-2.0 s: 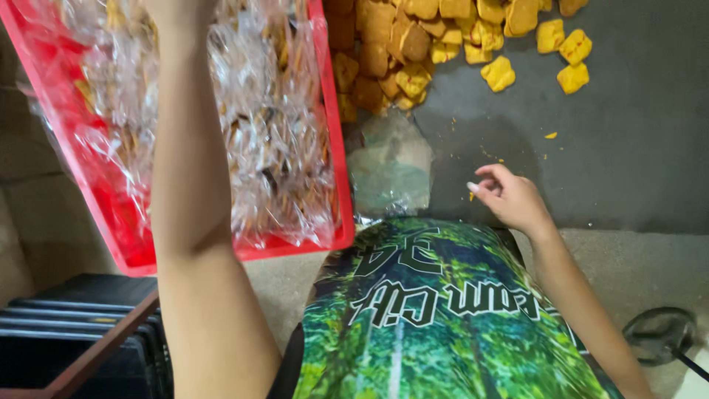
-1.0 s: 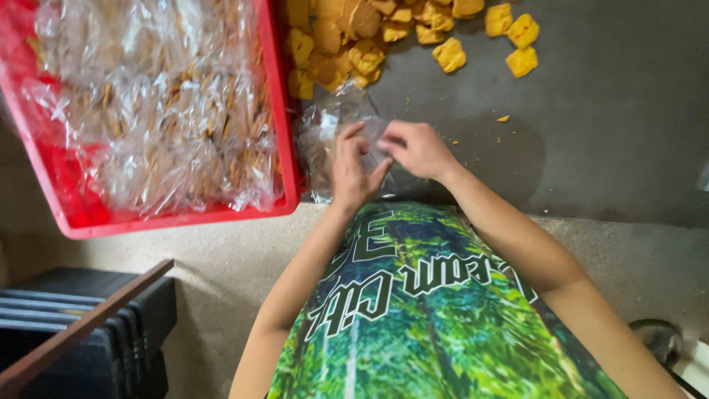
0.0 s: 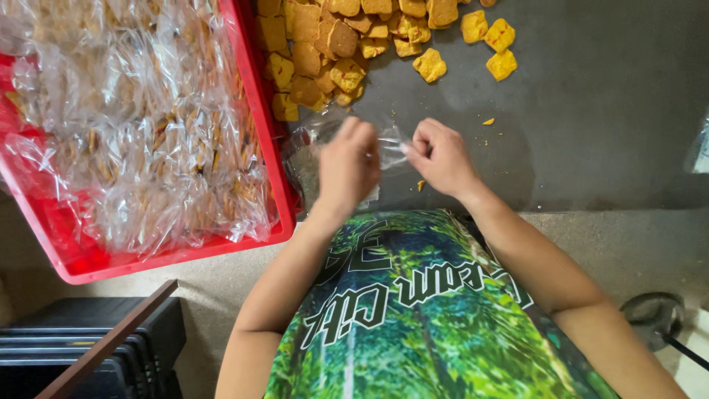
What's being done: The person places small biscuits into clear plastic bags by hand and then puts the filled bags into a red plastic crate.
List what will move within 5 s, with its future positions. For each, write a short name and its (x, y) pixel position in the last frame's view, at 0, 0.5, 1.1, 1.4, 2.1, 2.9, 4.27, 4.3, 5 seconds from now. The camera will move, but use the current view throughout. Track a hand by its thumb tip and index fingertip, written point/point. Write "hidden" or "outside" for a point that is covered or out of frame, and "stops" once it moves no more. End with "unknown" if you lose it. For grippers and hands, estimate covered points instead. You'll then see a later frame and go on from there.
clear plastic bag: (388, 151) (315, 114) (307, 106) (308, 107) (305, 108) (397, 125) (316, 85) (271, 51) outside
stack of yellow biscuits: hidden (451, 15) (452, 81) (468, 118) (421, 115) (402, 136) (320, 97) (273, 57) hidden
left hand: (376, 151)/(371, 154) (291, 142)/(286, 106) (287, 139)/(284, 106) (290, 139)/(287, 105) (283, 140)/(281, 106) (394, 145)/(381, 105) (280, 122)/(284, 108) (232, 93)/(235, 80) outside
right hand: (411, 141)/(427, 146) (444, 45)/(465, 3) (476, 85)/(467, 85) (472, 122)/(475, 121) (416, 129)/(427, 110) (394, 143)/(406, 119) (490, 107)/(511, 114) (494, 106)/(516, 111) (461, 155)/(467, 145)

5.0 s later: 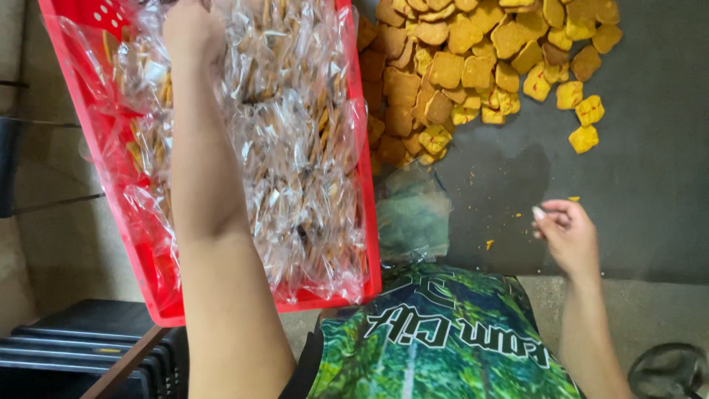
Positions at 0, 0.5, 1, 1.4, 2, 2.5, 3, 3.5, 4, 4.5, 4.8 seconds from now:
clear plastic bag: hidden hidden (409, 199) (409, 200) (411, 195) (450, 192) (481, 244) (474, 208) (398, 177) (399, 178) (400, 167)
stack of yellow biscuits: hidden hidden hidden hidden hidden hidden hidden hidden (438, 132) (510, 123) (536, 173)
left hand: (210, 5)/(203, 5) (443, 235)/(448, 205) (419, 205)/(412, 207) (408, 209)/(408, 206) (412, 209)/(408, 206) (417, 215)/(405, 194) (470, 250)/(467, 245) (463, 221)/(448, 221) (375, 207)/(379, 180) (376, 203)/(377, 173) (373, 199)/(378, 167)
right hand: (539, 215)/(544, 206) (480, 222)/(484, 209) (456, 227)/(457, 216) (451, 227)/(452, 215) (427, 193)/(430, 191) (486, 191)/(490, 195) (498, 239)/(496, 230) (479, 209)/(490, 215) (421, 147)/(440, 120) (518, 132)/(522, 129) (540, 178)/(545, 179)

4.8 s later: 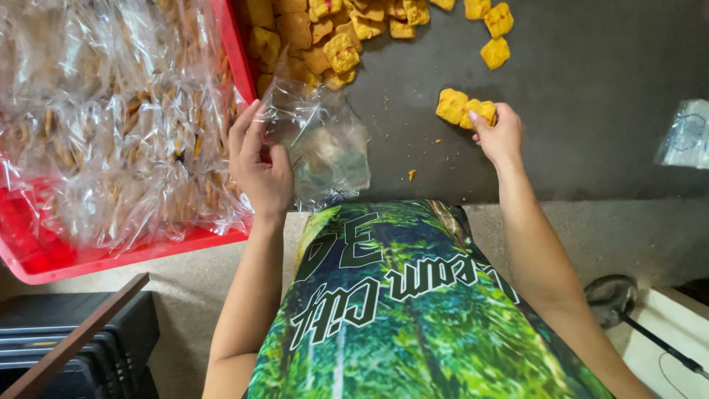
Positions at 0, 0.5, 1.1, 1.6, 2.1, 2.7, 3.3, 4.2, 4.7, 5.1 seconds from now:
clear plastic bag: (294, 105) (300, 108) (297, 99) (346, 119) (388, 122) (384, 132) (378, 105) (382, 180) hidden hidden
stack of yellow biscuits: (465, 110) (470, 121) (467, 74) (455, 82) (395, 135) (373, 134) (369, 107) hidden hidden hidden
left hand: (268, 146)/(263, 106) (272, 148)/(269, 107) (273, 150)/(266, 108) (334, 150)/(339, 113) (381, 150)/(378, 106) (371, 148)/(366, 92) (371, 135)/(364, 106) (372, 195)/(359, 154) outside unknown
right hand: (469, 114)/(475, 115) (474, 120)/(477, 124) (461, 81)/(478, 74) (446, 87)/(466, 71) (390, 147)/(402, 117) (397, 150)/(390, 115) (414, 123)/(424, 140) (394, 167)/(410, 169) (440, 151)/(453, 130) (425, 157)/(434, 138)

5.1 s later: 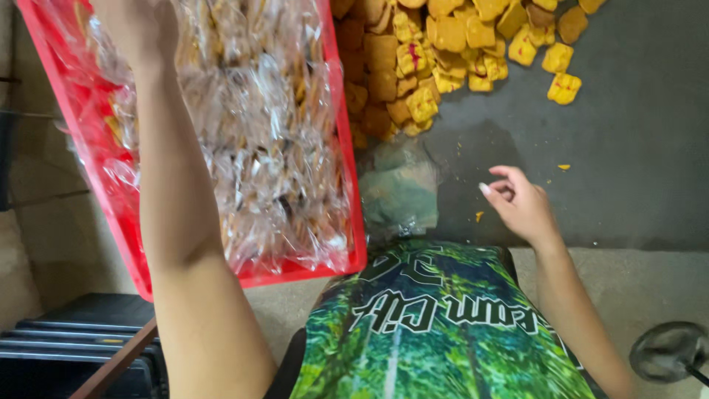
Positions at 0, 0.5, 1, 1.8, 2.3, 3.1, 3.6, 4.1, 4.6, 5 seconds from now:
clear plastic bag: hidden (391, 172) (417, 168) (452, 197) (432, 168) (399, 143) (396, 133) (392, 132) (393, 131) (450, 173)
stack of yellow biscuits: hidden hidden hidden hidden hidden (509, 51) (496, 163) (509, 164) (491, 143) (535, 102)
right hand: (485, 191)/(495, 174) (447, 195)/(452, 179) (432, 178)/(433, 168) (461, 192)/(469, 184) (455, 153)/(462, 145) (522, 39)/(530, 32) (505, 164)/(521, 156) (507, 163)/(529, 154) (487, 157)/(503, 139) (523, 107)/(547, 87)

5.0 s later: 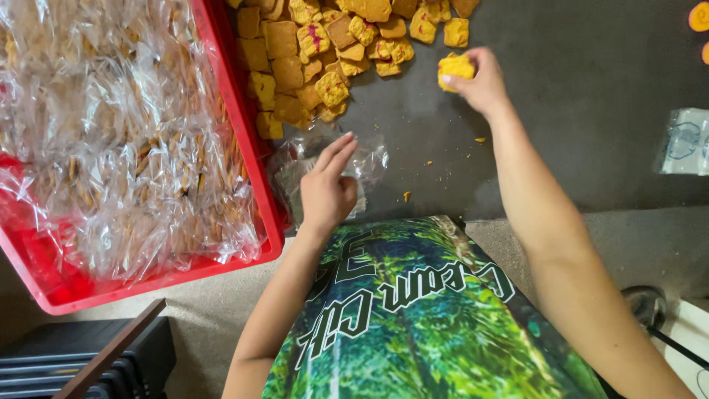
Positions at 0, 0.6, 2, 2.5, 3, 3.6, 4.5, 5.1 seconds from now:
clear plastic bag: (360, 157) (389, 136) hidden hidden hidden hidden hidden hidden
stack of yellow biscuits: (455, 72) (395, 140) hidden hidden hidden hidden hidden hidden
clear plastic bag: hidden hidden hidden hidden (308, 149) (317, 155) (364, 140) (367, 164)
left hand: (341, 177)/(352, 145) (377, 157)/(376, 115) unknown
right hand: (444, 79)/(464, 56) (385, 150)/(403, 123) (412, 140)/(418, 127) (384, 162)/(391, 144) (371, 174)/(372, 154) (359, 185)/(358, 166) (373, 145)/(373, 143) (381, 144)/(387, 132)

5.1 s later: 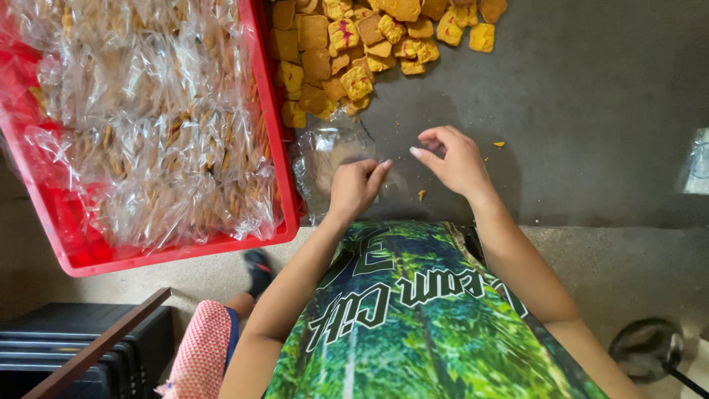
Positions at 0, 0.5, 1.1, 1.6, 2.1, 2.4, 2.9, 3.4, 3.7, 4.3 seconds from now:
clear plastic bag: (393, 172) (404, 151) (310, 106) (308, 103) (335, 127) (368, 162) (427, 153) (408, 154) (429, 151) (399, 188)
stack of yellow biscuits: hidden hidden (403, 37) (430, 129) (398, 86) (407, 117) (430, 160) (404, 156) (430, 164) (402, 196)
left hand: (387, 167)/(375, 179) (392, 169)/(401, 168) (292, 136)/(288, 100) (287, 128)/(283, 92) (307, 145)/(309, 111) (360, 175)/(370, 142) (414, 171)/(414, 127) (398, 173)/(406, 125) (409, 154)/(392, 118) (385, 195)/(379, 170)
right hand: (412, 153)/(418, 143) (405, 135)/(423, 135) (392, 57)/(391, 20) (425, 132)/(433, 114) (398, 100)/(397, 71) (397, 130)/(412, 109) (424, 167)/(440, 141) (427, 191)/(417, 161) (440, 145)/(454, 152) (403, 177)/(414, 170)

